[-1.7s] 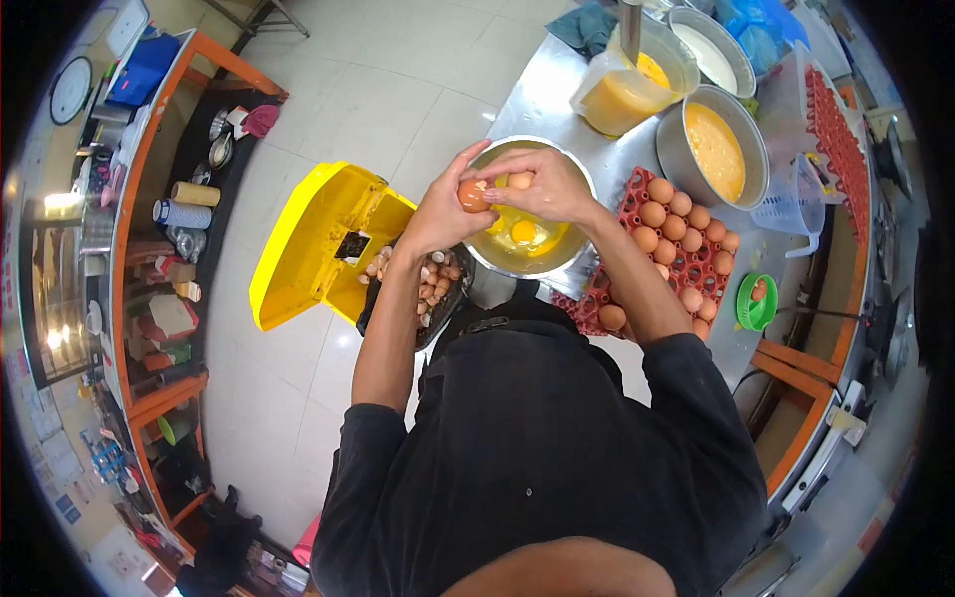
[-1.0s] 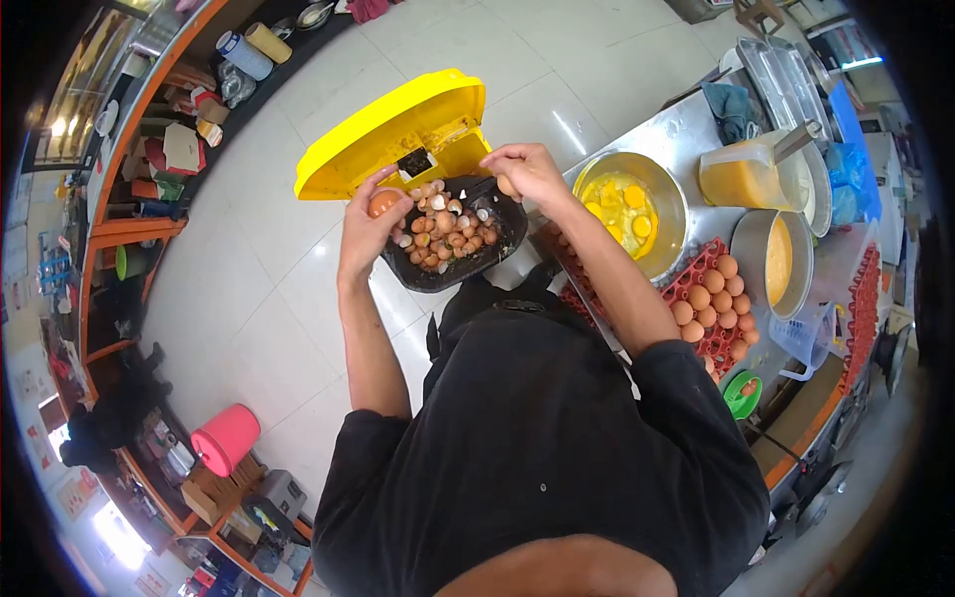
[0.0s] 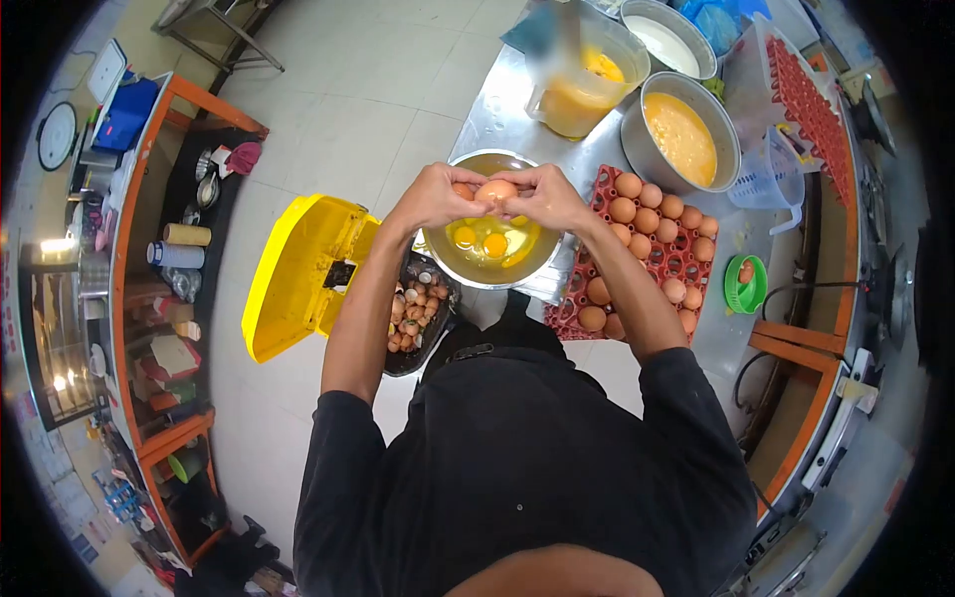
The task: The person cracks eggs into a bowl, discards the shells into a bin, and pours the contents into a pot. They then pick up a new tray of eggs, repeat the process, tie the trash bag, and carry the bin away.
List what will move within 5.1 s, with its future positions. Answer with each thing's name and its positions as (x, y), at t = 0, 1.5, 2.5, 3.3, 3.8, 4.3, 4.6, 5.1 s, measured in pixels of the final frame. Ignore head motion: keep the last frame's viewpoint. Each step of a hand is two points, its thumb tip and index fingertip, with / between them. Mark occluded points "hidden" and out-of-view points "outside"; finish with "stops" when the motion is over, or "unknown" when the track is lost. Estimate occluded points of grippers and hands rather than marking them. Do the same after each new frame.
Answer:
steel mixing bowl: (492, 221) (494, 219) (713, 59) (669, 33) (519, 198) (507, 183) stops
dark brown egg: (463, 191) hidden hidden hidden hidden (434, 233) (510, 205) (514, 179)
light brown egg: (633, 270) (633, 270) (633, 270) (633, 270) (633, 270) (633, 271) (637, 272) (578, 161)
left hand: (487, 206)/(487, 186) (390, 325)/(387, 327) (408, 354)/(409, 365) (407, 374)/(407, 381) (356, 307)/(364, 317) (420, 205)/(445, 206) (499, 172)/(527, 184) (498, 140)/(527, 157)
right hand: (503, 205)/(489, 189) (543, 232)/(538, 222) (771, 107)/(767, 81) (713, 114)/(746, 80) (562, 241)/(558, 230) (635, 276)/(651, 266) (635, 274)/(654, 265) (569, 172)/(578, 138)

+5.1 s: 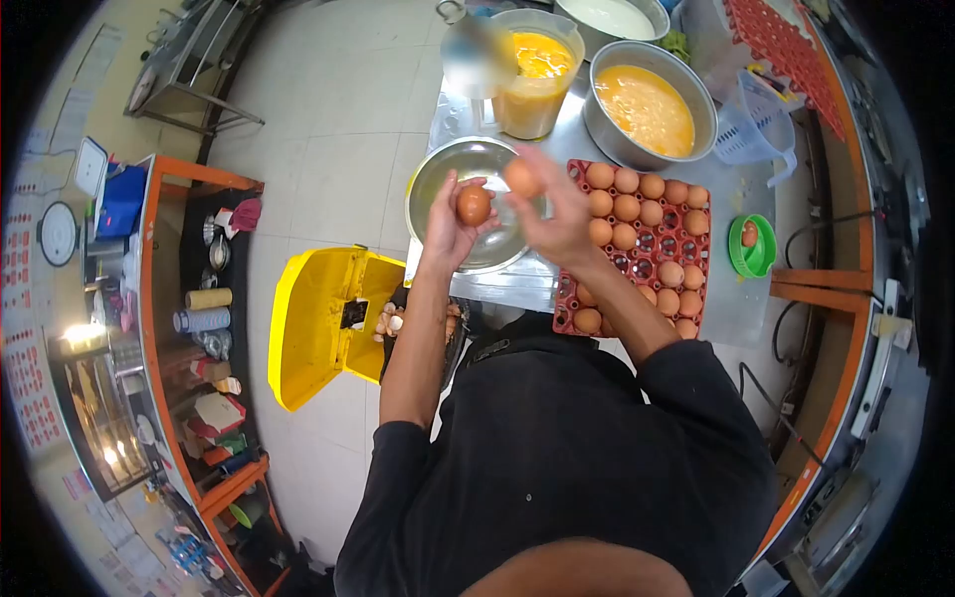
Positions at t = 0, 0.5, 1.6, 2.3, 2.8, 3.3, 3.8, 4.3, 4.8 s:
dark brown egg: (473, 204) (446, 201) (419, 220) (362, 281) (375, 292) (386, 301) (444, 253) (461, 218) (427, 210)
light brown egg: (522, 176) (476, 186) (430, 181) (381, 253) hidden hidden hidden hidden hidden
light brown egg: (627, 207) (627, 207) (627, 207) (627, 207) (627, 207) (627, 207) (628, 208) (480, 194) (461, 196)
left hand: (448, 171)/(482, 178) (478, 205)/(470, 175) (428, 189)/(433, 194) (383, 267)/(389, 262) (411, 369)/(403, 360) (381, 277)/(389, 269) (429, 227)/(454, 219) (430, 180)/(472, 181) (460, 213)/(452, 184)
right hand: (513, 192)/(513, 155) (473, 185)/(470, 170) (485, 174)/(483, 153) (482, 173)/(475, 165) (407, 320)/(395, 308) (617, 216)/(641, 198) (623, 212)/(637, 195) (470, 212)/(473, 175) (458, 209)/(452, 190)

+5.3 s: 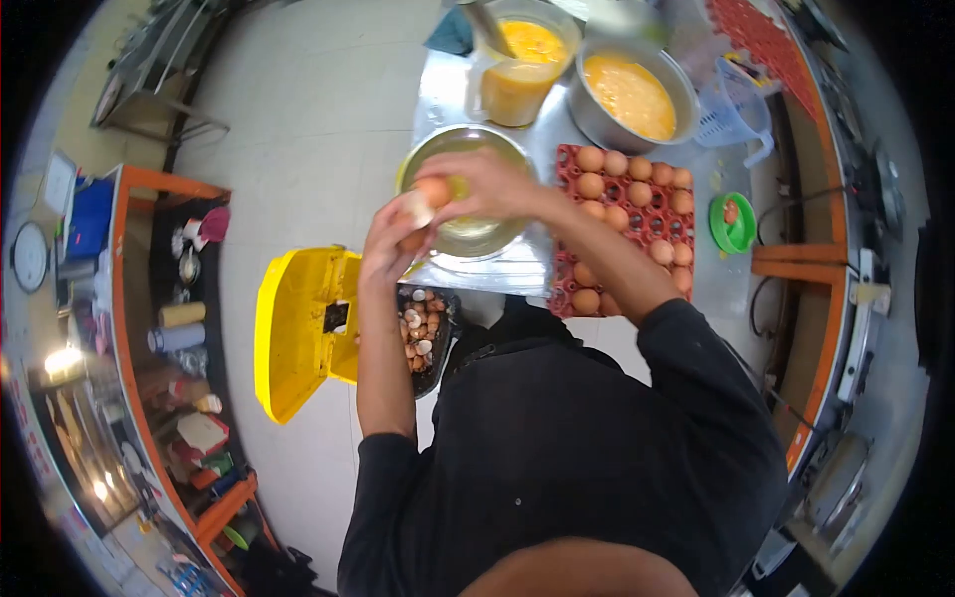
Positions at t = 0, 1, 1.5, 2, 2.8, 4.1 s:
dark brown egg: (413, 237) (431, 227) (441, 176) (429, 180) (400, 294) hidden
light brown egg: (639, 194) (622, 169) (494, 155) (460, 170) (401, 259) hidden
light brown egg: (615, 218) (615, 218) (615, 218) (615, 218) (615, 218) (478, 191)
left hand: (410, 214)/(421, 190) (399, 195)/(441, 199) (465, 171)/(465, 149) (458, 188)/(451, 165) (380, 284)/(408, 255) (434, 154)/(477, 151)
right hand: (439, 222)/(421, 181) (606, 178)/(628, 146) (491, 154)/(491, 133) (470, 184)/(464, 162) (424, 278)/(405, 234) (491, 211)/(498, 169)

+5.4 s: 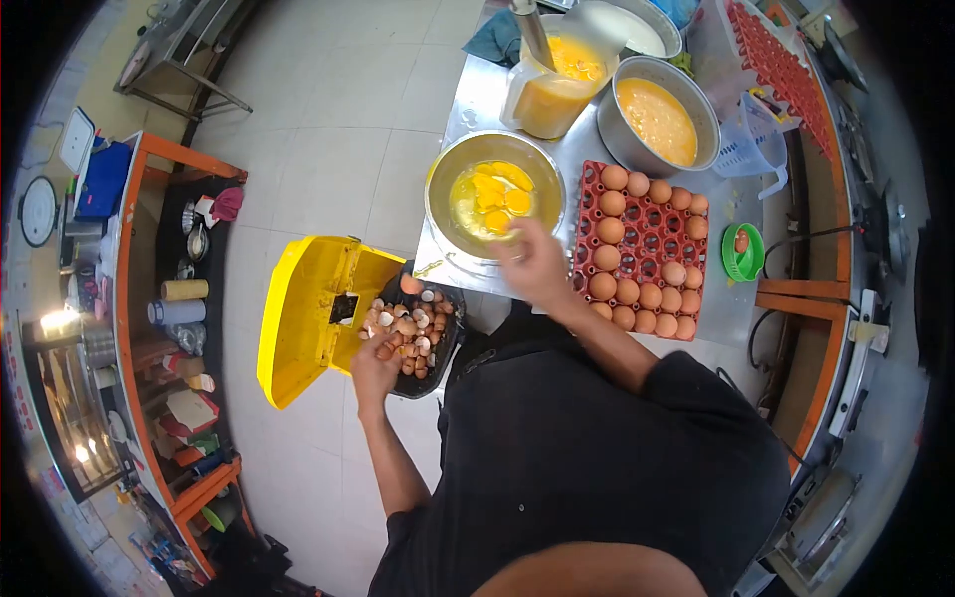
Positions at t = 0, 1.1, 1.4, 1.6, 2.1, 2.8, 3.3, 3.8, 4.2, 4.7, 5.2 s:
steel mixing bowl: (494, 197) (683, 102) (679, 23) (641, 5) (619, 7) (533, 221) stops
dark brown egg: (385, 348) hidden hidden hidden hidden (394, 247) (652, 249) stops
left hand: (396, 354)/(390, 340) (425, 389)/(428, 384) (409, 385)/(407, 380) (410, 393)/(407, 388) (409, 384)/(405, 381) (382, 245)/(398, 212) (670, 265)/(692, 206) (582, 324)/(579, 293) (523, 370)/(520, 357) (513, 400)/(509, 393) (582, 275)/(571, 268)
right hand: (492, 249)/(511, 234) (746, 166)/(736, 154) (727, 75)/(720, 55) (690, 50)/(699, 21) (664, 70)/(711, 40) (563, 262)/(558, 241) (668, 244)/(665, 231) (692, 275)/(717, 260) (741, 237)/(755, 234) (745, 238)/(756, 230) (720, 271)/(714, 272)

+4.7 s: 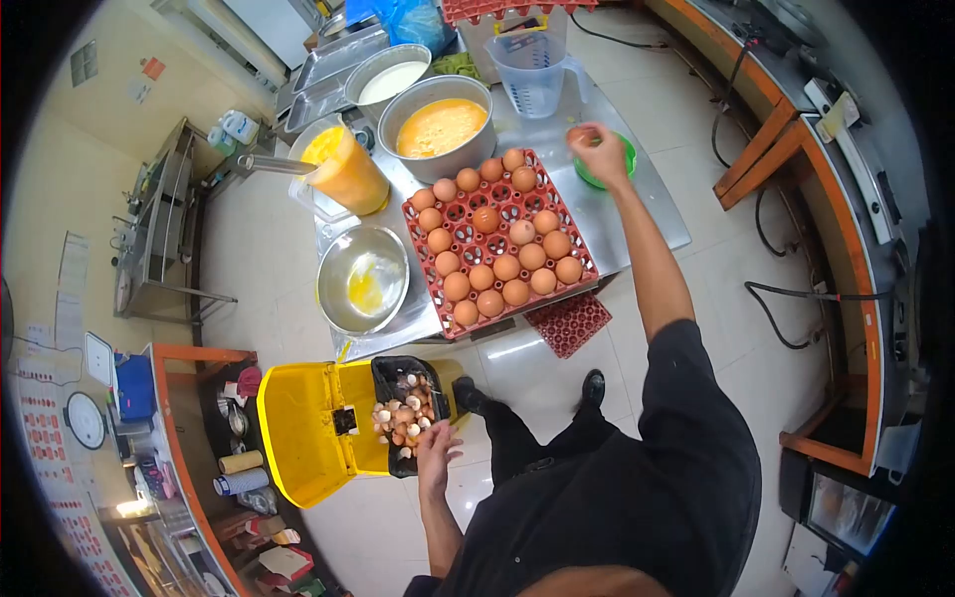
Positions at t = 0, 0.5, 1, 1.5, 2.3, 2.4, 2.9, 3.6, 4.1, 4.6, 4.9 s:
red tray of eggs: (497, 240) (498, 243) (519, 257) (648, 385) (502, 348) (502, 338) (478, 305) (469, 292) (474, 300) stops
empty red egg tray: (569, 322) (569, 322) (569, 322) (569, 322) (569, 322) (569, 322) (569, 322) (569, 322) (580, 313) (599, 367) (633, 371)
left hand: (445, 426)/(448, 423) (435, 291)/(440, 292) (437, 291)/(457, 297) (577, 400)/(579, 398) (461, 378)/(465, 372) (464, 366)/(469, 359) (433, 324)/(445, 318) (439, 292)/(445, 300) (464, 326)/(451, 322) (544, 397)/(543, 398) (485, 420)/(479, 421)
right hand: (569, 146)/(579, 130) (567, 195)/(577, 200) (592, 242)/(598, 258) (722, 406)/(716, 420) (548, 332)/(551, 335) (543, 323)/(547, 325) (514, 296)/(525, 291) (503, 281)/(505, 274) (578, 325)/(592, 335) (587, 374)/(600, 382) (638, 388)/(652, 379)

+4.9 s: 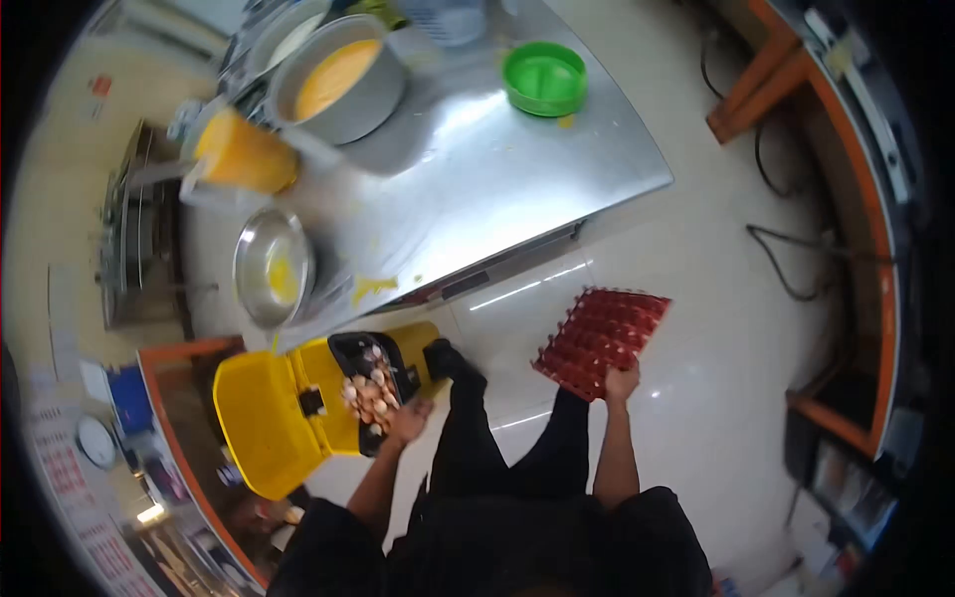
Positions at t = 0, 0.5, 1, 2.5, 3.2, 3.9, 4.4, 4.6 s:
empty red egg tray: (601, 340) (557, 262) (426, 218) (333, 286) stops
black trash bag with eggshells: (373, 388) (373, 388) (371, 396) (431, 384) (403, 384) (390, 387) (393, 392) (388, 395)
yellow pedal bin: (309, 403) (309, 403) (305, 409) (317, 400) (317, 400) (317, 400) (330, 399) (330, 400)
left hand: (430, 402)/(427, 402) (419, 427)/(423, 437) (348, 453)/(359, 451) (357, 399)/(360, 397) (366, 407)/(369, 398) (373, 393)/(372, 391) (354, 448)/(351, 445) (340, 448)/(335, 446)
right hand: (610, 358)/(628, 347) (673, 361)/(683, 290) (529, 283)/(529, 274) (348, 400)/(348, 380) (362, 369)/(372, 358) (319, 375)/(329, 377) (333, 364)/(338, 368) (309, 370)/(318, 368)

